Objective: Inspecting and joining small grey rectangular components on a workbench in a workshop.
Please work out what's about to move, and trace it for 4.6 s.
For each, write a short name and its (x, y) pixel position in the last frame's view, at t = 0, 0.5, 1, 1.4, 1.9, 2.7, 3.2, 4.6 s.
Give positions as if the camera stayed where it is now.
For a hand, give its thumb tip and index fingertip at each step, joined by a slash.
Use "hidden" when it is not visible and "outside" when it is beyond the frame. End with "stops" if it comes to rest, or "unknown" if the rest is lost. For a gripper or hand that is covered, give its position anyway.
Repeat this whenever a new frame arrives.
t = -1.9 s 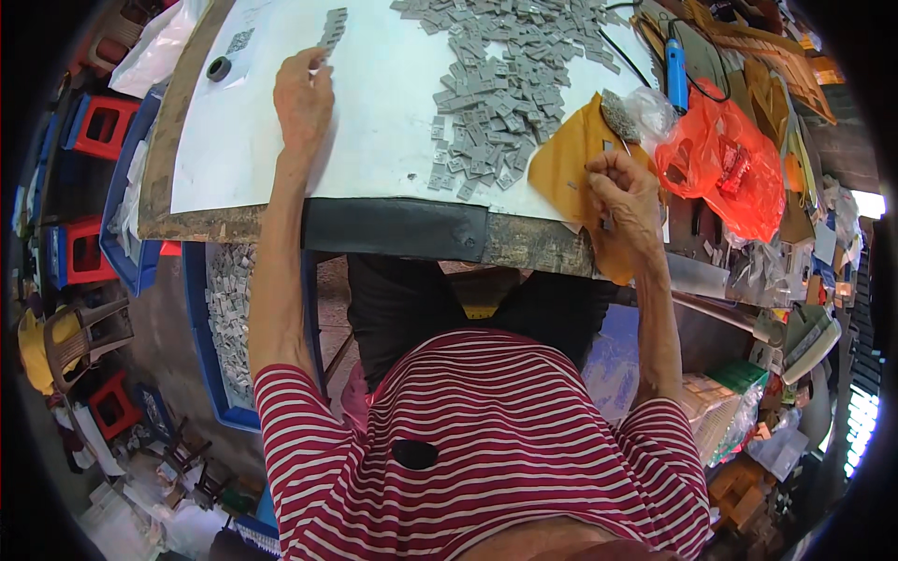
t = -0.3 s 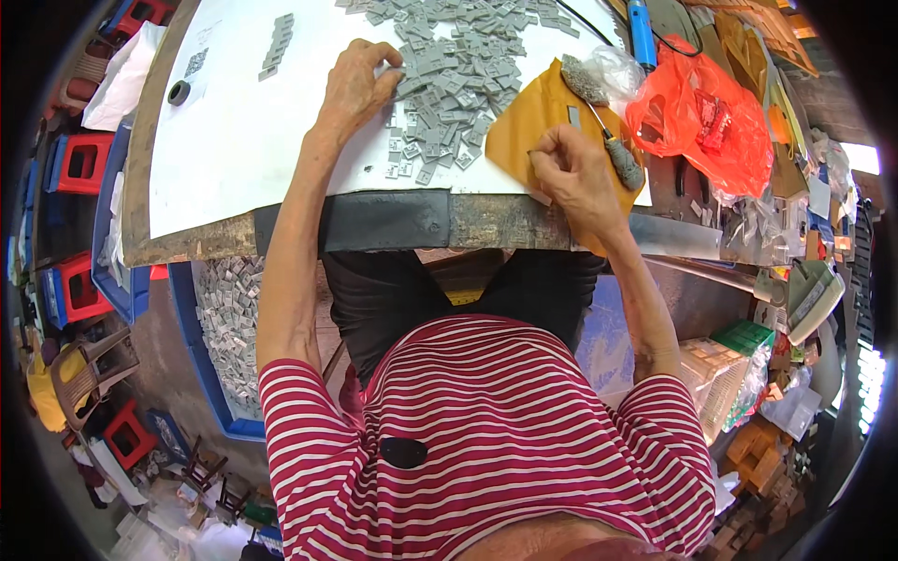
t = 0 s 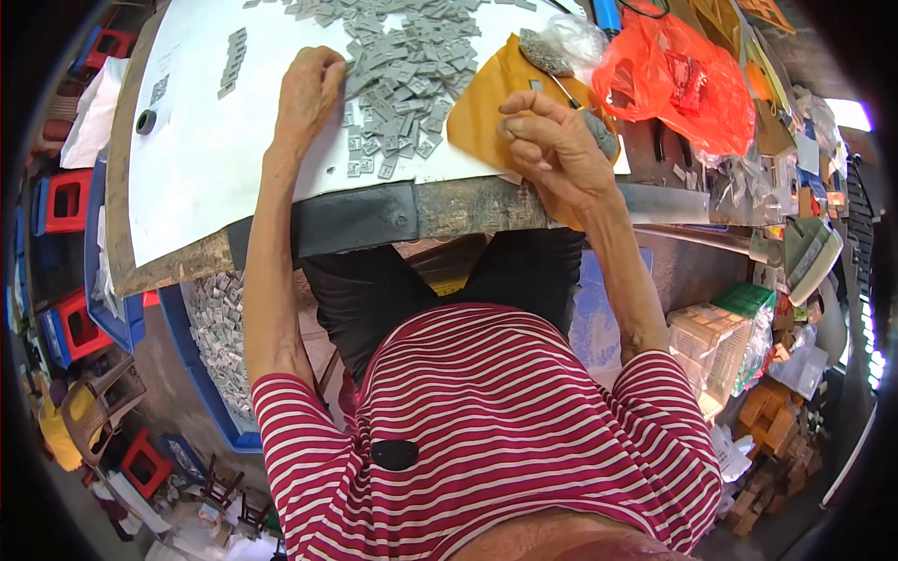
small grey rectangular component: (345, 67) (351, 89) (464, 159) (463, 159) (474, 165) (467, 162) (452, 153) (226, 101)
left hand: (341, 64)/(340, 64) (348, 85)/(350, 86) (451, 157)/(458, 154) (453, 162)/(461, 150) (458, 163)/(467, 152) (459, 166)/(467, 149) (447, 161)/(448, 142) (221, 105)/(217, 96)
right hand: (516, 124)/(510, 114) (534, 119)/(518, 117) (520, 133)/(513, 145) (503, 137)/(494, 139) (499, 155)/(487, 148) (488, 168)/(486, 156) (468, 149)/(463, 144) (563, 93)/(560, 89)

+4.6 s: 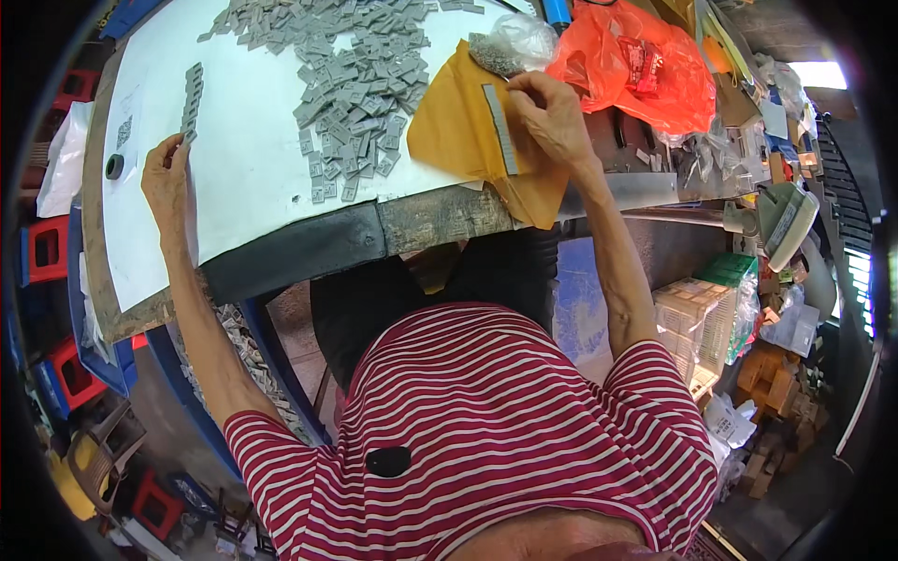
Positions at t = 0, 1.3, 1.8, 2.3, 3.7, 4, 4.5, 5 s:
small grey rectangular component: hidden (323, 168) (339, 164) (340, 161) (379, 205) (380, 200) (325, 178) (185, 166)
left hand: (183, 145)/(177, 136) (332, 164)/(334, 148) (349, 168)/(345, 146) (350, 159)/(351, 152) (377, 201)/(389, 185) (379, 196)/(389, 182) (336, 175)/(331, 161) (197, 163)/(190, 155)
right hand: (514, 93)/(511, 88) (497, 84)/(493, 78) (498, 81)/(497, 73) (444, 129)/(440, 130) (407, 191)/(404, 183) (404, 180)/(406, 177) (386, 153)/(374, 156) (413, 185)/(398, 188)

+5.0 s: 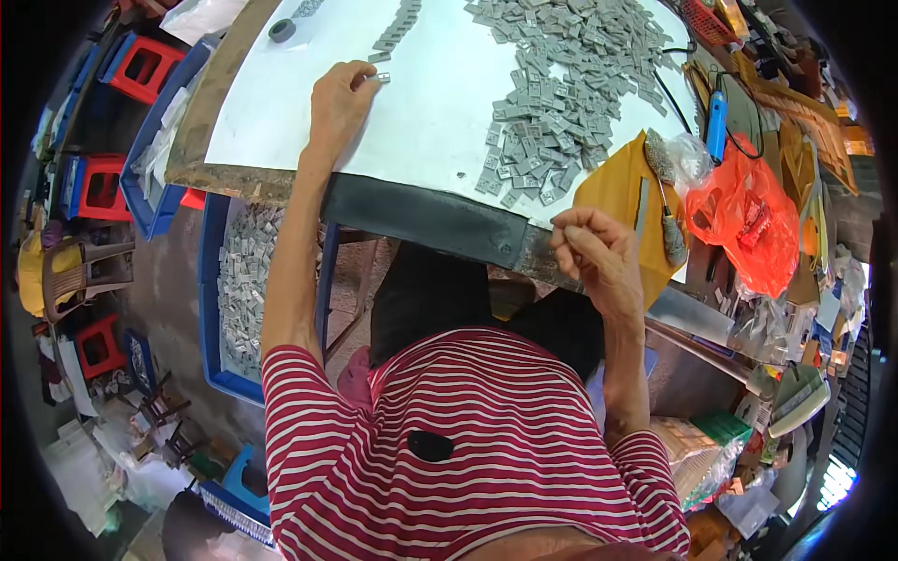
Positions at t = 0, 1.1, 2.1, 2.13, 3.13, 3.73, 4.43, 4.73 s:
small grey rectangular component: hidden hidden (478, 132) (479, 132) (470, 159) (503, 170) (554, 193) (556, 198)
left hand: (378, 82)/(374, 71) (367, 69)/(367, 58) (481, 135)/(477, 121) (480, 135)/(475, 121) (471, 162)/(475, 146) (495, 166)/(493, 159) (554, 198)/(556, 181) (559, 196)/(560, 177)
right hand: (573, 227)/(557, 221) (570, 258)/(558, 252) (668, 208)/(659, 205) (669, 202)/(660, 199) (649, 182)/(650, 177) (651, 181)/(654, 174) (626, 187)/(622, 204) (588, 207)/(581, 218)

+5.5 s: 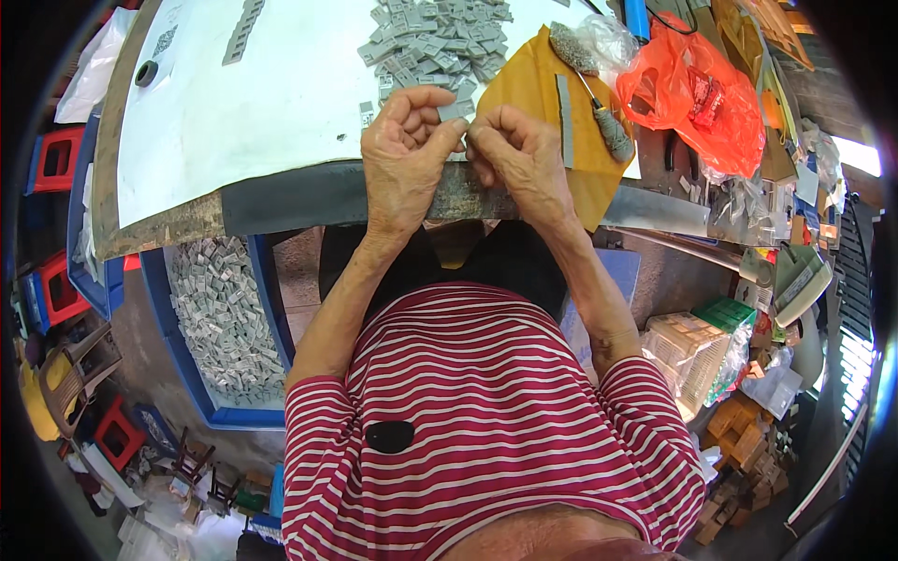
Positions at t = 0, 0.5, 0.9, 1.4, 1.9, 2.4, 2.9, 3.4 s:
small grey rectangular component: (463, 130) (454, 131) (465, 149) (463, 165) (462, 165) (403, 131) (250, 92) (233, 74)
left hand: (461, 122)/(448, 100) (440, 130)/(442, 121) (449, 140)/(455, 139) (450, 156)/(458, 157) (451, 168)/(459, 146) (400, 139)/(399, 120) (250, 98)/(243, 87) (232, 80)/(227, 70)
right hand: (473, 132)/(474, 143) (483, 136)/(482, 149) (485, 141)/(485, 153) (475, 155)/(472, 169) (478, 149)/(480, 173) (480, 143)/(471, 157) (619, 422)/(609, 431) (720, 541)/(693, 539)

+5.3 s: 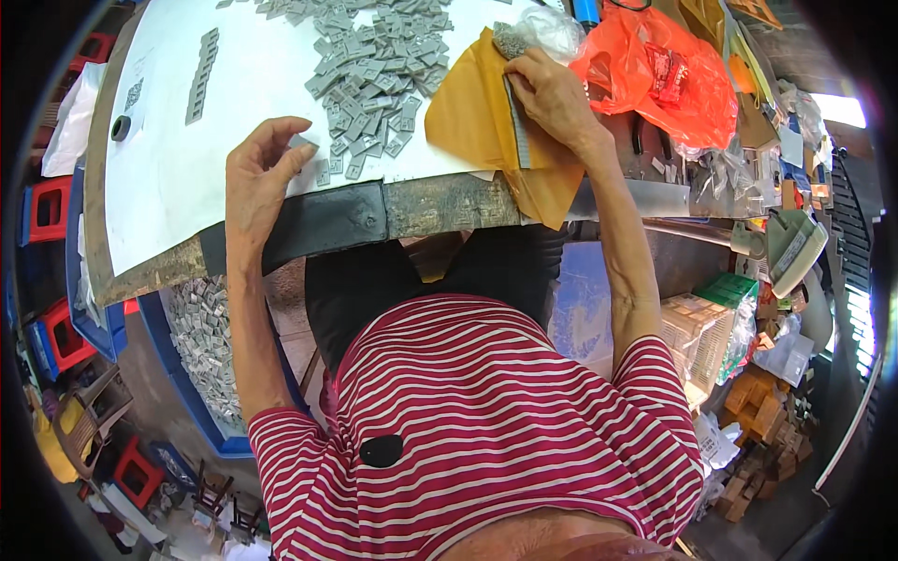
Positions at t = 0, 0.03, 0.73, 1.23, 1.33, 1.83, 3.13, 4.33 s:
small grey rectangular component: (303, 144) (302, 145) (328, 152) (342, 151) (342, 152) (358, 157) (409, 153) (420, 169)
left hand: (308, 148)/(307, 128) (309, 148)/(308, 128) (335, 156)/(335, 138) (350, 159)/(350, 141) (351, 158)/(351, 141) (362, 163)/(361, 146) (404, 157)/(406, 141) (410, 167)/(416, 154)
right hand: (514, 74)/(513, 66) (513, 75)/(512, 67) (518, 75)/(519, 70) (525, 77)/(521, 68) (526, 78)/(521, 68) (525, 77)/(522, 66) (445, 141)/(439, 134) (434, 172)/(435, 161)

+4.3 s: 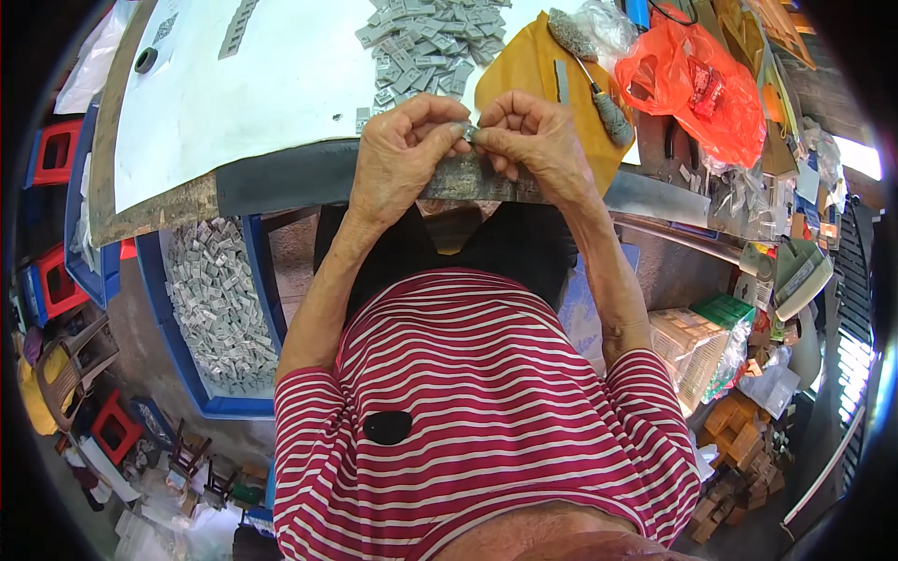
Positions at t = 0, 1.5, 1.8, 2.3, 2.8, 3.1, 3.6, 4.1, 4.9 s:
small grey rectangular component: (467, 132) (444, 124) (442, 121) (444, 125) (427, 115) (324, 76) (231, 70) (228, 69) (226, 61)
left hand: (458, 127)/(466, 116) (435, 129)/(442, 111) (432, 126)/(439, 110) (433, 130)/(441, 116) (415, 120)/(418, 101) (322, 87)/(319, 71) (230, 75)/(225, 65) (228, 73)/(222, 63) (288, 58)/(290, 44)
right hand: (481, 137)/(482, 127) (464, 117)/(464, 116) (460, 114)/(457, 113) (460, 120)/(457, 117) (450, 104)/(444, 105) (476, 108)/(462, 107) (508, 133)/(495, 130) unknown

